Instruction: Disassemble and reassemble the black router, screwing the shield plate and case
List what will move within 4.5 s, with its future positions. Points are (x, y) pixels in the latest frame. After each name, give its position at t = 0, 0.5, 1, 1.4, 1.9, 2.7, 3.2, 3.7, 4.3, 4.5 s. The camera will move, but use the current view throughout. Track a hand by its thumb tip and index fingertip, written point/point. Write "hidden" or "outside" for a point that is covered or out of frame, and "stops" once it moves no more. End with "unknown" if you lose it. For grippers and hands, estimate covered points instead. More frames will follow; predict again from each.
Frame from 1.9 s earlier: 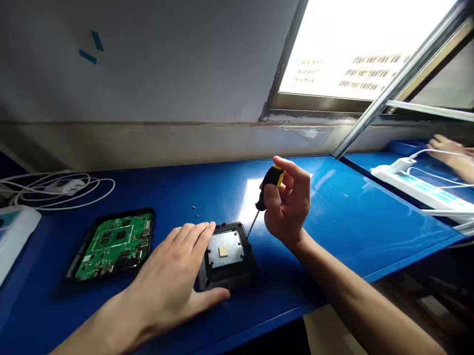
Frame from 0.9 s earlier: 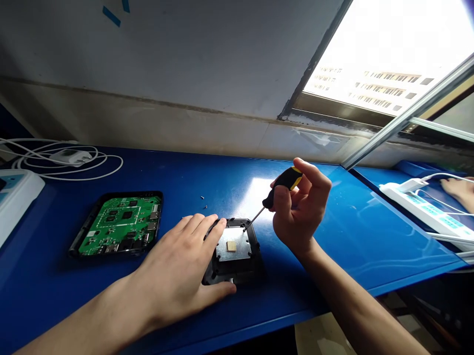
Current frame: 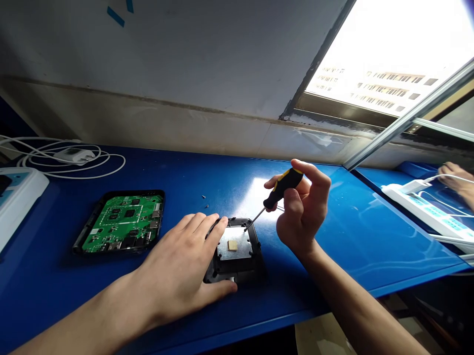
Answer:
left hand: (231, 282)/(227, 223) (231, 281)/(227, 224) (232, 283)/(227, 226) (232, 284)/(227, 227) (232, 283)/(227, 228) (233, 282)/(228, 226) (235, 286)/(228, 228) (234, 284)/(228, 228) (227, 259)/(226, 231) (227, 255)/(225, 234)
right hand: (288, 188)/(293, 164) (268, 187)/(289, 165) (292, 191)/(288, 171) (289, 185)/(293, 164) (298, 180)/(291, 167) (301, 188)/(291, 169) (301, 187)/(293, 171) (292, 187)/(292, 169) (299, 181)/(295, 168) (306, 185)/(293, 169)

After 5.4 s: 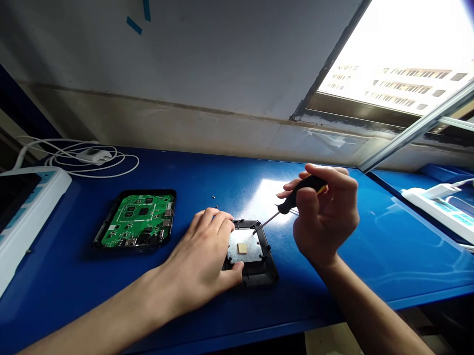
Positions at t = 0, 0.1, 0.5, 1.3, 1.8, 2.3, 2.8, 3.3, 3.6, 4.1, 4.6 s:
black and yellow screwdriver: (291, 201) (291, 201) (291, 204) (287, 200) (286, 198) (291, 200) (287, 197) (289, 191) (290, 195) (278, 199) (289, 192)
small black screw: (254, 233) (254, 232) (254, 232) (254, 233) (254, 233) (253, 232) (253, 232) (253, 232) (253, 232) (252, 229) (241, 209)
right hand: (296, 188)/(305, 169) (299, 184)/(308, 169) (308, 183)/(306, 168) (294, 187)/(308, 164) (301, 182)/(308, 160) (320, 186)/(312, 168) (306, 182)/(305, 162) (296, 183)/(321, 162) (299, 184)/(320, 161) (279, 190)/(293, 166) (296, 189)/(325, 165)

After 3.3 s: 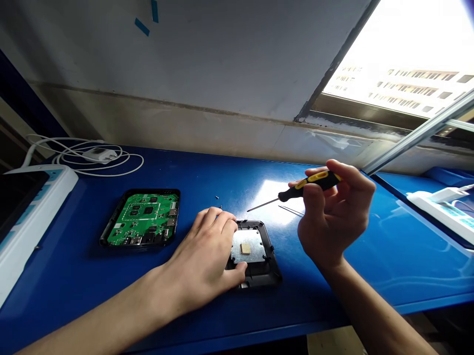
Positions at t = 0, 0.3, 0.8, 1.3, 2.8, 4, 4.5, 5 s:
black and yellow screwdriver: (295, 192) (296, 196) (283, 200) (296, 194) (271, 191) (295, 214) (299, 224) (306, 227)
small black screw: (257, 233) (257, 233) (256, 230) (246, 209) (234, 210) (250, 219) stops
right hand: (302, 185)/(328, 164) (305, 185)/(327, 163) (285, 191)/(300, 167) (302, 190)/(333, 167) (275, 187)/(286, 173) (299, 200)/(310, 174) (310, 217)/(315, 191) (324, 230)/(321, 201)

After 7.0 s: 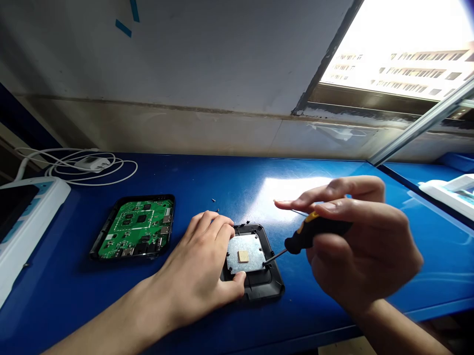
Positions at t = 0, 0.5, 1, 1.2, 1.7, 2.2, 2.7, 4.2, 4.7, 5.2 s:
black and yellow screwdriver: (302, 238) (304, 231) (308, 233) (301, 233) (302, 229) (303, 226) (299, 226) (305, 222) (300, 225) (291, 206)
small black screw: (264, 263) (265, 264) (264, 264) (264, 264) (264, 264) (264, 264) (264, 264) (264, 262) (265, 262) (238, 225)
right hand: (328, 234)/(325, 210) (334, 211)/(328, 197) (359, 210)/(329, 194) (324, 216)/(325, 191) unknown

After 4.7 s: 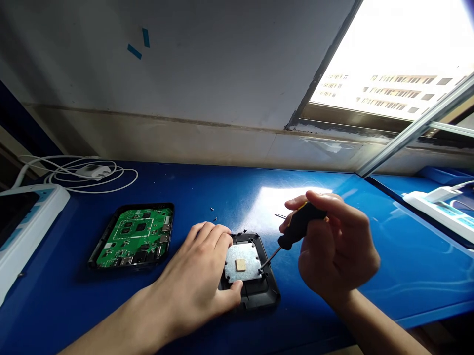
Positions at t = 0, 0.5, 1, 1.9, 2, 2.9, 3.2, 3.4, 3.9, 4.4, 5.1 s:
black and yellow screwdriver: (292, 234) (284, 216) (276, 209) (292, 222) (291, 227) (277, 235) (275, 233) (273, 231) (270, 234) (252, 222) (234, 240)
small black screw: (261, 270) (235, 234) (233, 221) hidden hidden hidden hidden hidden hidden hidden hidden
left hand: (235, 276)/(234, 254) (236, 277)/(235, 255) (247, 267)/(237, 236) (226, 245)/(230, 234) (219, 241)/(228, 239) (207, 246)/(221, 266) (209, 245)/(222, 267) (211, 244)/(222, 267) (220, 248)/(231, 260) (234, 287)/(242, 252) (241, 304)/(244, 272)
right hand: (305, 222)/(314, 197) (303, 215)/(325, 198) (291, 211)/(306, 200) (305, 215)/(319, 199) (298, 217)/(315, 201) (281, 229)/(301, 211) (279, 228)/(296, 209) (282, 229)/(296, 206) (259, 233)/(273, 218) (241, 230)/(239, 218) (243, 263)/(231, 239)

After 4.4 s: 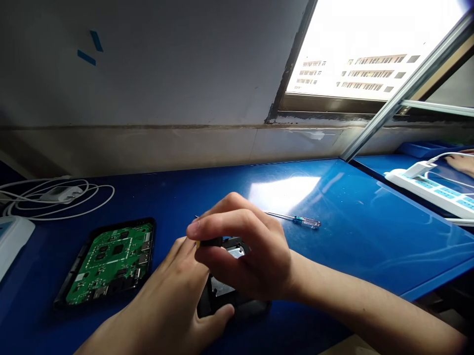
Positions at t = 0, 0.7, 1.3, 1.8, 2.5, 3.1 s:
black and yellow screwdriver: (210, 242) (183, 271) (173, 280) (181, 276) (181, 270) (191, 268)
left hand: (222, 298)/(229, 259) (230, 317)/(231, 280) (234, 326)/(228, 277) (233, 323)/(233, 269) (236, 331)/(228, 267) (238, 333)/(226, 271)
right hand: (200, 252)/(190, 243) (193, 298)/(176, 272) (192, 295)/(171, 277) (194, 274)/(163, 272) (208, 266)/(174, 263) (206, 265)/(181, 253)

